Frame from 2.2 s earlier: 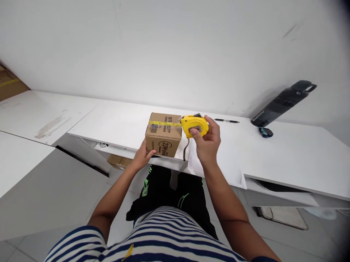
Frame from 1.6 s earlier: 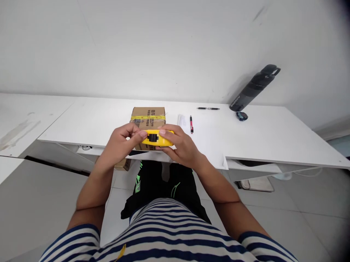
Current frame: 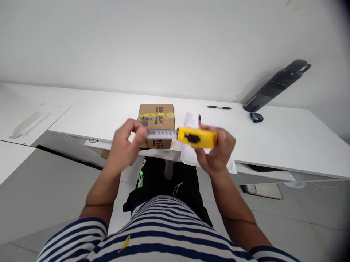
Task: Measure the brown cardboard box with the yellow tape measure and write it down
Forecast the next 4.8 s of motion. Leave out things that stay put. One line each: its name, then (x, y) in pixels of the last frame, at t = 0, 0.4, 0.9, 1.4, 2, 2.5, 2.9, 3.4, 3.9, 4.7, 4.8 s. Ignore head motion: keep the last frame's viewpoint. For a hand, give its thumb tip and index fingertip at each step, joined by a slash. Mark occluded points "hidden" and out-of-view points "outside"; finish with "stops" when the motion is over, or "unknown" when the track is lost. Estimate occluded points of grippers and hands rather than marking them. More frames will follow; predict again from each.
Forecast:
yellow tape measure: (196, 138) (185, 156) (193, 152) (193, 152) (194, 152) (194, 152) (194, 152) (194, 151) (193, 152) (190, 143) (188, 147)
red pen: (200, 122) (200, 122) (197, 124) (208, 120) (208, 120) (209, 119) (209, 119) (210, 119) (208, 119) (193, 133) (193, 133)
left hand: (144, 127)/(143, 131) (191, 167)/(187, 152) (201, 156)/(195, 149) (199, 156)/(194, 147) (199, 157)/(195, 148) (199, 157)/(195, 147) (199, 157)/(195, 148) (200, 157)/(195, 147) (200, 157)/(195, 148) (187, 149)/(177, 132) (178, 149)/(170, 138)
right hand: (192, 144)/(215, 132) (210, 172)/(195, 149) (196, 115)/(192, 115) (197, 113)/(197, 121) (196, 118)/(200, 123) unknown

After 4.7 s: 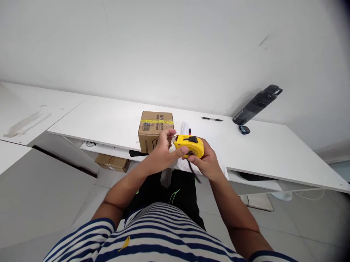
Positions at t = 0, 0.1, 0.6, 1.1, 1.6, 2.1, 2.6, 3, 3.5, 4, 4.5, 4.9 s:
brown cardboard box: (155, 130) (155, 130) (155, 130) (155, 130) (155, 130) (155, 130) (155, 130) (146, 128) (164, 140) (165, 141) (164, 134) (166, 134)
yellow tape measure: (189, 146) (187, 150) (203, 117) (186, 118) (178, 139) (156, 137) (181, 132) (189, 127) (148, 120) (155, 122) (192, 127) (196, 127)
left hand: (187, 150)/(177, 136) (178, 150)/(171, 141) (140, 113)/(134, 120) (146, 120)/(144, 128) (155, 98)/(151, 104) (164, 111)/(158, 116) (180, 135)/(179, 125) (140, 136)/(134, 121) (150, 131)/(142, 120) (148, 132)/(146, 124) (149, 129)/(147, 122) (150, 129)/(148, 123)
right hand: (186, 160)/(187, 140) (181, 162)/(184, 143) (199, 128)/(206, 111) (184, 125)/(186, 110) (171, 144)/(179, 125) (150, 137)/(146, 127) (177, 141)/(181, 127) (193, 127)/(195, 119) (149, 124)/(146, 113) (156, 129)/(154, 119) (192, 134)/(192, 122) (196, 135)/(195, 124)

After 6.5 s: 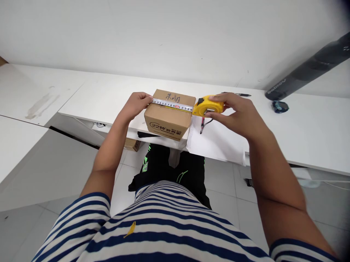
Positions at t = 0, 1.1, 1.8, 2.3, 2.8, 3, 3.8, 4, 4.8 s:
yellow tape measure: (208, 106) (209, 106) (200, 133) (205, 138) stops
red pen: (202, 124) (202, 124) (202, 124) (203, 116) (219, 108) stops
left hand: (153, 99)/(154, 103) (153, 98)/(151, 102) (203, 141)/(200, 120) (213, 141)/(209, 136) (210, 138)/(206, 135) stops
right hand: (207, 115)/(206, 101) (206, 115)/(207, 98) (209, 144)/(208, 116) (202, 104)/(202, 101) (207, 100)/(206, 109) (205, 103)/(209, 110) stops

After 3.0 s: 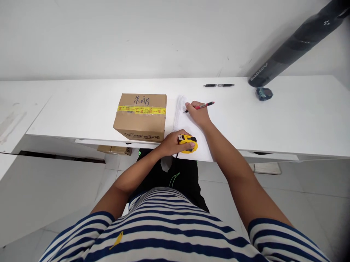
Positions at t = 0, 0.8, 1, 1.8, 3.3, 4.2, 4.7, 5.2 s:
yellow tape measure: (188, 143) (189, 143) (188, 143) (189, 144) (170, 158) (179, 107) (152, 154) (141, 143)
red pen: (200, 106) (202, 108) (202, 108) (202, 108) (177, 128) stops
left hand: (195, 145)/(191, 140) (195, 145)/(191, 140) (195, 146)/(191, 140) (195, 146)/(191, 140) (149, 165)/(147, 152) (121, 109)/(123, 120) (119, 83)/(120, 93) (144, 96)/(135, 107)
right hand: (187, 104)/(191, 112) (188, 106)/(191, 113) (188, 106)/(192, 113) (189, 106)/(193, 113) (159, 167)/(167, 152) (176, 116)/(180, 91) (147, 156)/(149, 133) (127, 148)/(133, 130)

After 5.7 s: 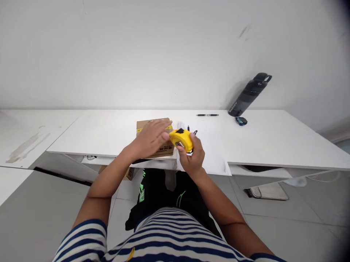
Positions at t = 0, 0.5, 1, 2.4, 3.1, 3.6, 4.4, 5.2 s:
brown cardboard box: (155, 137) (148, 141) (150, 149) (150, 141) (150, 141) (151, 140) (152, 141) (147, 136)
yellow tape measure: (182, 140) (180, 124) (128, 129) (173, 128) (171, 128) (172, 129) (174, 130) (182, 156)
left hand: (171, 138)/(172, 127) (140, 154)/(133, 142) (134, 139)/(125, 128) (133, 138)/(133, 130) (134, 138)/(133, 130) (134, 138)/(133, 130) (134, 137)/(134, 129) (178, 169)/(172, 149)
right hand: (178, 147)/(189, 129) (174, 126)/(184, 114) (129, 135)/(120, 121) (171, 137)/(168, 121) (170, 136)/(167, 118) (171, 138)/(168, 120) (172, 139)/(169, 120) (182, 166)/(187, 140)

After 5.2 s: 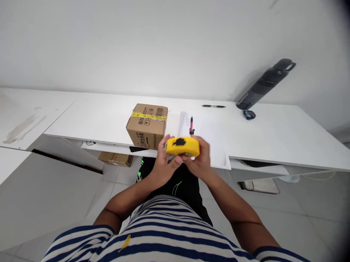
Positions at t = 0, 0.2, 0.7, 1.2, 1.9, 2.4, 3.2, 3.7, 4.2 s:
yellow tape measure: (183, 146) (175, 152) (188, 144) (188, 142) (189, 142) (188, 142) (189, 142) (188, 141) (187, 144)
red pen: (191, 125) (191, 125) (189, 118) (201, 120) (201, 120) (201, 120) (203, 119) (203, 119) (191, 125)
left hand: (177, 159)/(172, 139) (183, 157)/(184, 146) (196, 149)/(193, 142) (195, 148)/(194, 141) (196, 149)/(193, 142) (196, 149)/(193, 141) (195, 149)/(193, 141) (195, 147)/(192, 140) (196, 151)/(192, 142)
right hand: (182, 157)/(190, 130) (196, 148)/(183, 139) (190, 113)/(187, 112) (190, 116)/(193, 123) (190, 119)/(192, 124) (189, 118)/(194, 124) (191, 118)/(196, 124) (193, 119)/(196, 124) (198, 128)/(198, 119)

